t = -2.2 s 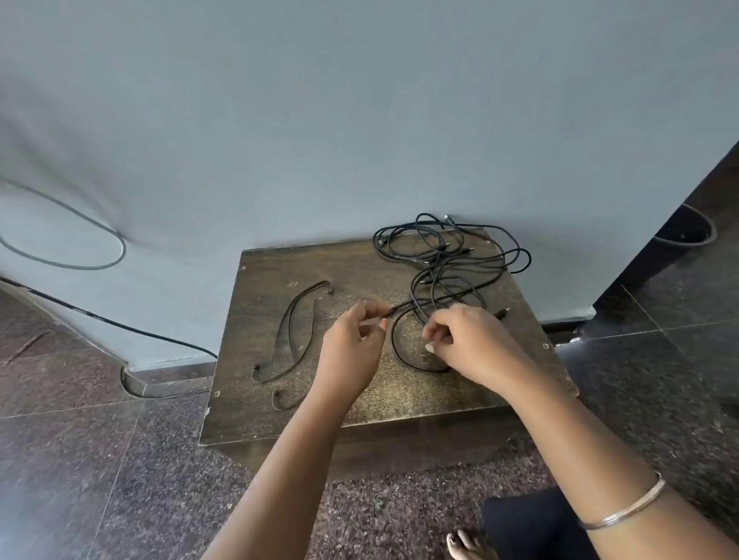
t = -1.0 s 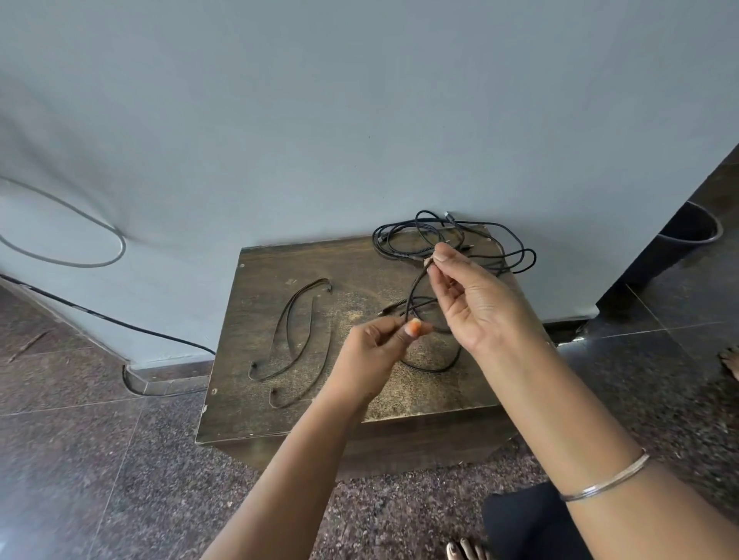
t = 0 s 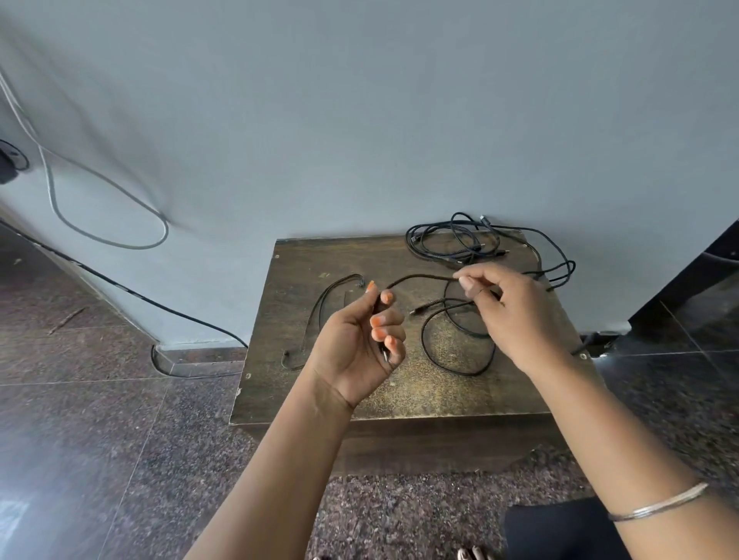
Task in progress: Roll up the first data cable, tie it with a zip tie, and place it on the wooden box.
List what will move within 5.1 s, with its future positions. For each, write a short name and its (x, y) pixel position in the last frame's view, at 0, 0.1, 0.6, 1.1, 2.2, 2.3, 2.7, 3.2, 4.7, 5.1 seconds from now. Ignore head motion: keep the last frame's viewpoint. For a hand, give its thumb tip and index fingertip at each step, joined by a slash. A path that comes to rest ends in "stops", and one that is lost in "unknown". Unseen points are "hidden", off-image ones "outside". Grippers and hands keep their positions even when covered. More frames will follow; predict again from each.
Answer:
black data cable: (445, 278) (438, 288) (444, 322) (417, 324) (416, 319) (412, 326) (379, 306) (396, 332) (369, 313) (405, 336)
left hand: (380, 283)/(388, 295) (371, 276)/(383, 279) (409, 292)/(426, 298) (402, 286)/(411, 315) (408, 287)/(424, 346) (416, 291)/(434, 351) (346, 265)/(377, 289) (386, 275)/(419, 284) (354, 269)/(392, 278) (407, 290)/(431, 350)
right hand: (465, 274)/(454, 270) (456, 287)/(446, 281) (406, 330)/(413, 340) (427, 299)/(415, 289) (423, 303)/(420, 297) (431, 294)/(421, 281) (410, 309)/(398, 327) (395, 344)/(401, 363) (388, 338)/(389, 352) (416, 309)/(426, 317)

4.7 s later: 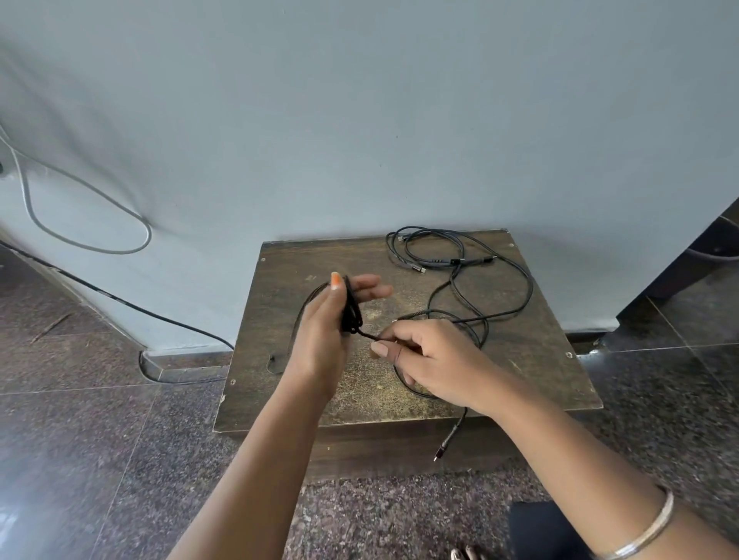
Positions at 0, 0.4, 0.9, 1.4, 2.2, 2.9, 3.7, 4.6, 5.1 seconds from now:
black data cable: (353, 316) (390, 339) (377, 325) (345, 310) (393, 339) (397, 337) (341, 302) (283, 292) (310, 295)
black zip tie: (291, 387) (291, 387) (291, 387) (291, 387) (291, 387) hidden hidden (285, 396) (399, 302)
left hand: (337, 272)/(376, 280) (391, 292)/(416, 352) (360, 280)/(381, 313) (325, 274)/(361, 281) (389, 301)/(415, 356) (379, 303)/(403, 331) (324, 275)/(345, 293) (257, 266)/(275, 292) (284, 269)/(305, 294)
right hand: (372, 341)/(374, 354) (399, 311)/(410, 319) (408, 321)/(388, 318) (384, 335)/(382, 347) (402, 305)/(395, 297) (404, 305)/(391, 301) (408, 292)/(400, 276) (310, 388)/(299, 389) (421, 317)/(416, 313)

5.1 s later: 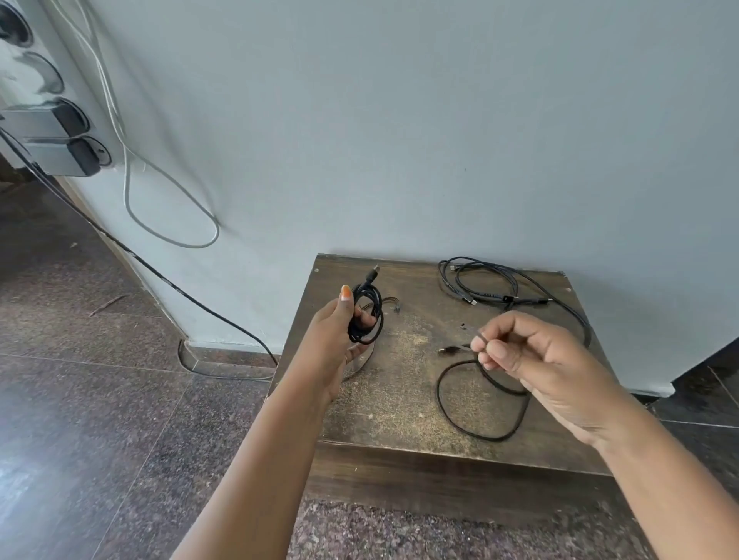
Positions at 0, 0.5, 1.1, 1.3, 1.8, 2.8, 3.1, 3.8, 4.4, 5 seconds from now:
black data cable: (366, 312) (395, 323) (423, 334) (420, 333) (434, 331) (470, 368) stops
black zip tie: (473, 334) (442, 350) (450, 346) (449, 347) (456, 363) (483, 391) (484, 392) (484, 397) stops
left hand: (345, 283)/(362, 310) (381, 292)/(401, 315) (412, 303)/(433, 326) (406, 301)/(427, 319) (436, 326)/(420, 344) (469, 371)/(450, 373) (469, 373)/(451, 373) (474, 375)/(455, 374) (471, 376)/(452, 375) (466, 372)/(451, 367)
right hand: (485, 351)/(479, 346) (481, 356)/(469, 352) (473, 357)/(464, 353) (473, 359)/(465, 355) (475, 336)/(464, 318) (470, 324)/(471, 318) (469, 324)/(471, 319) (465, 328)/(468, 322) (465, 329)/(469, 323) (459, 334)/(452, 343)

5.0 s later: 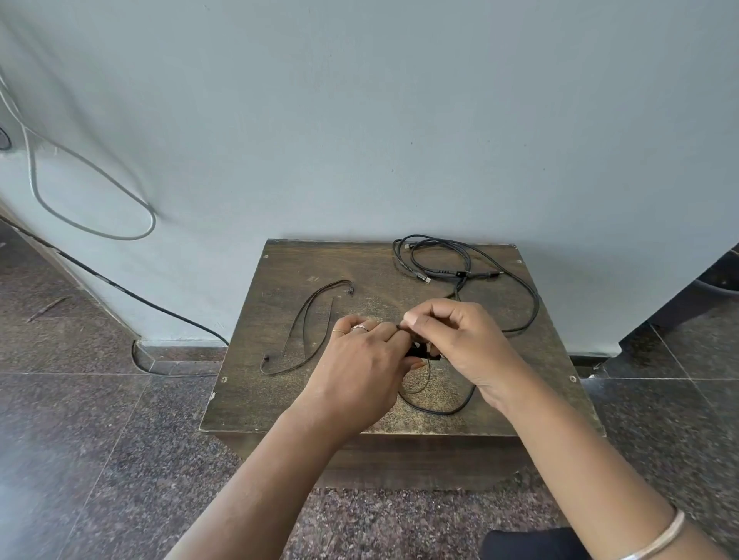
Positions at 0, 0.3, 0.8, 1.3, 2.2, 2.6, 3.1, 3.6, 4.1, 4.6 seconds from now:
black data cable: (418, 350) (426, 357) (428, 355) (413, 343) (426, 401) (397, 368) (393, 371) (403, 372) (403, 353) (380, 320)
black zip tie: (426, 379) (431, 383) (434, 386) (420, 334) (449, 337) (402, 328) (414, 318) (445, 291) (461, 288) (390, 234)
left hand: (415, 350)/(400, 347) (424, 354)/(407, 352) (427, 353)/(413, 349) (404, 326)/(408, 326) (446, 368)/(437, 386) (418, 343)/(417, 342) (419, 353)/(396, 346) (420, 355)/(406, 350) (413, 353)/(409, 338) (379, 310)/(380, 306)
right hand: (405, 313)/(399, 322) (403, 322)/(401, 322) (407, 323)/(410, 331) (420, 297)/(419, 300) (490, 278)/(490, 275) (403, 324)/(400, 319) (397, 332)/(399, 331) (404, 319)/(413, 326) (420, 310)/(415, 314) (392, 322)/(390, 308)

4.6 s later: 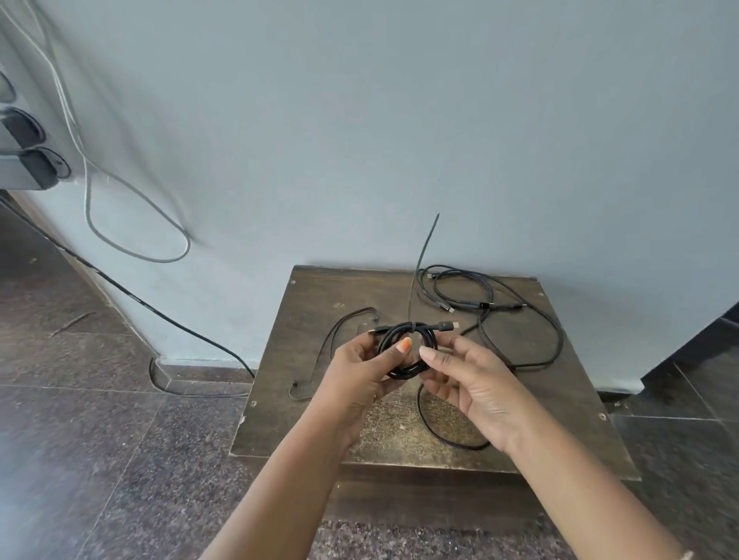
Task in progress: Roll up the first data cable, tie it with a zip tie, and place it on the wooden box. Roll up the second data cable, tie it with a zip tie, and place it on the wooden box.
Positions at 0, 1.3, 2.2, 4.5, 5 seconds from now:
black data cable: (408, 349) (320, 288) stops
black zip tie: (418, 266) (326, 243) stops
black data cable: hidden hidden hidden (524, 425) (541, 397)
left hand: (409, 340)/(409, 336) (329, 310)/(325, 304) (416, 359)/(421, 358) unknown
right hand: (422, 353)/(418, 338) (342, 283)/(343, 279) (497, 362)/(491, 355) unknown

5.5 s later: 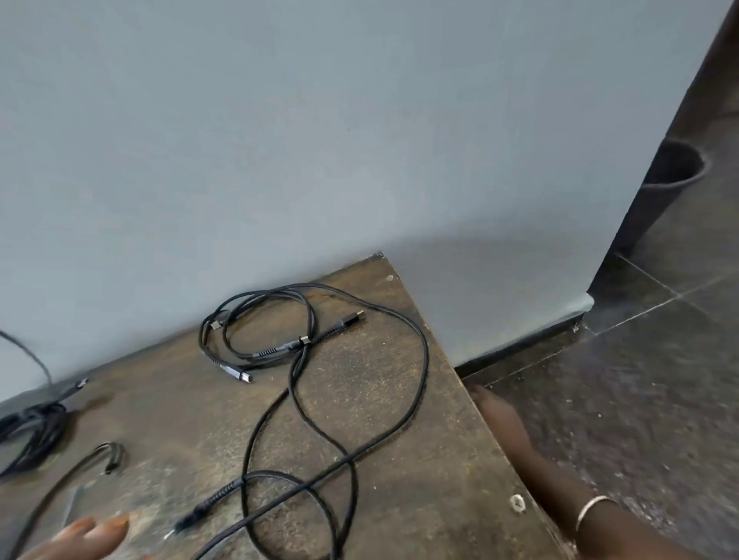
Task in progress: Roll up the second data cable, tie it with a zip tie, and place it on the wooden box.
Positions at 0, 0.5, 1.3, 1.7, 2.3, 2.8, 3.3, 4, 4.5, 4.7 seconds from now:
black data cable: (467, 356) (443, 270) hidden hidden outside outside hidden outside outside outside

